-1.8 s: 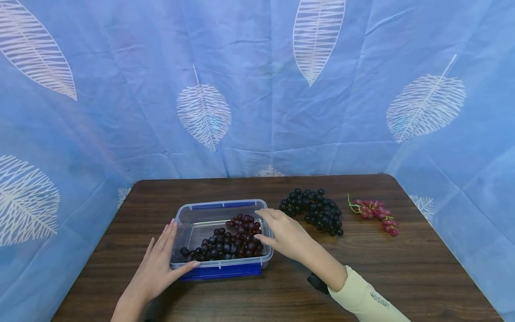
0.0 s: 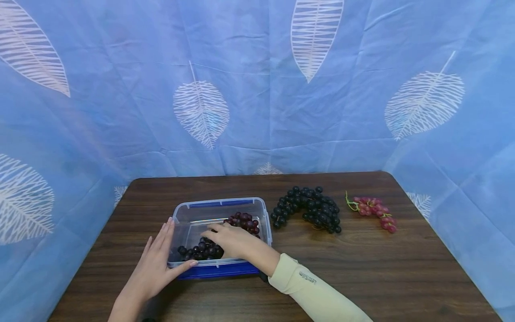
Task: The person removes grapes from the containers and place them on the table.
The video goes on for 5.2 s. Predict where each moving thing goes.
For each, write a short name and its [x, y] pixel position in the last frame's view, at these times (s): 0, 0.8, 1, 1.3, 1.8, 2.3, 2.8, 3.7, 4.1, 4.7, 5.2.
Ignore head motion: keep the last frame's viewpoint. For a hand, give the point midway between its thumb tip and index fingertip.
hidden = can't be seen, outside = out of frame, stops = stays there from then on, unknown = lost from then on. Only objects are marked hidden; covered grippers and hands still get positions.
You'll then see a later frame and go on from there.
dark purple grape bunch: [207, 248] [206, 244] [205, 243] [205, 239] [207, 233] [210, 225] [217, 220] [256, 220] [277, 222] [302, 228] [316, 237]
right hand: [213, 249] [214, 242] [213, 239] [211, 236] [213, 229] [216, 221] [224, 216] [268, 216] [288, 217] [316, 225] [331, 235]

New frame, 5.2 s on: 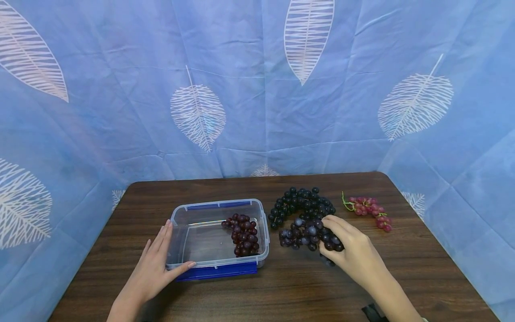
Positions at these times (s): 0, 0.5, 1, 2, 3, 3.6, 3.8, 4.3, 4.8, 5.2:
dark purple grape bunch: [312, 235] [310, 246] [308, 253] [310, 257] [315, 259] stops
right hand: [326, 234] [323, 244] [321, 251] [326, 258] [335, 266] [338, 281] [329, 287] [301, 287] [274, 263] [252, 241]

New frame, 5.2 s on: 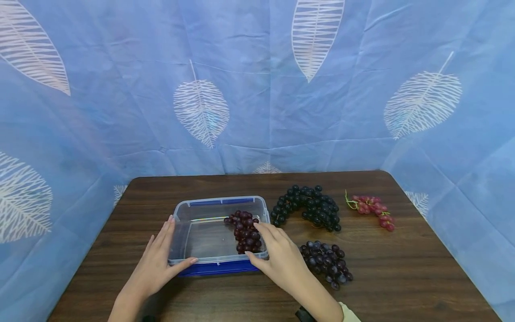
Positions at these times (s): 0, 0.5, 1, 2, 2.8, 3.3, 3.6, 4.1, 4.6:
dark red grape bunch: [245, 230] [245, 230] [239, 224] [233, 226] [226, 228] [223, 226] [220, 223] stops
right hand: [256, 239] [245, 223] [247, 225] [240, 231] [230, 231] [224, 226] [222, 223] stops

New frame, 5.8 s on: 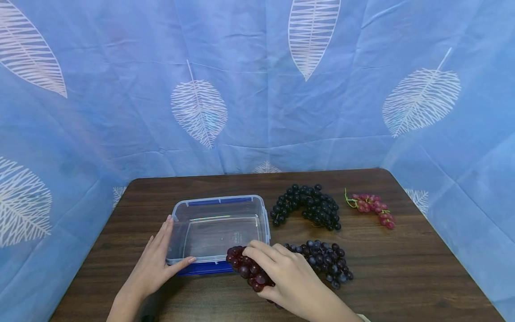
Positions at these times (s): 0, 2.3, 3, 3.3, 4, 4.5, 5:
dark red grape bunch: [255, 273] [404, 285] [395, 260] [392, 254] [399, 252] stops
right hand: [254, 271] [396, 281] [392, 255] [387, 249] [397, 247] [399, 246] [409, 250]

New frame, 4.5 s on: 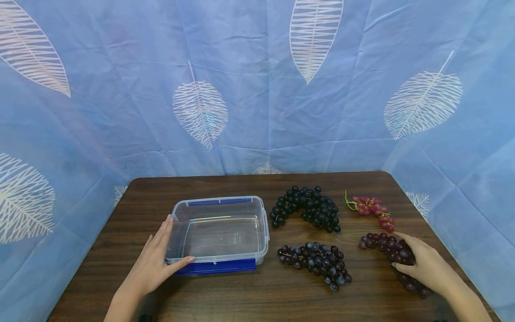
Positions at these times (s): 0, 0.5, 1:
right hand: [399, 249] [408, 254] unknown

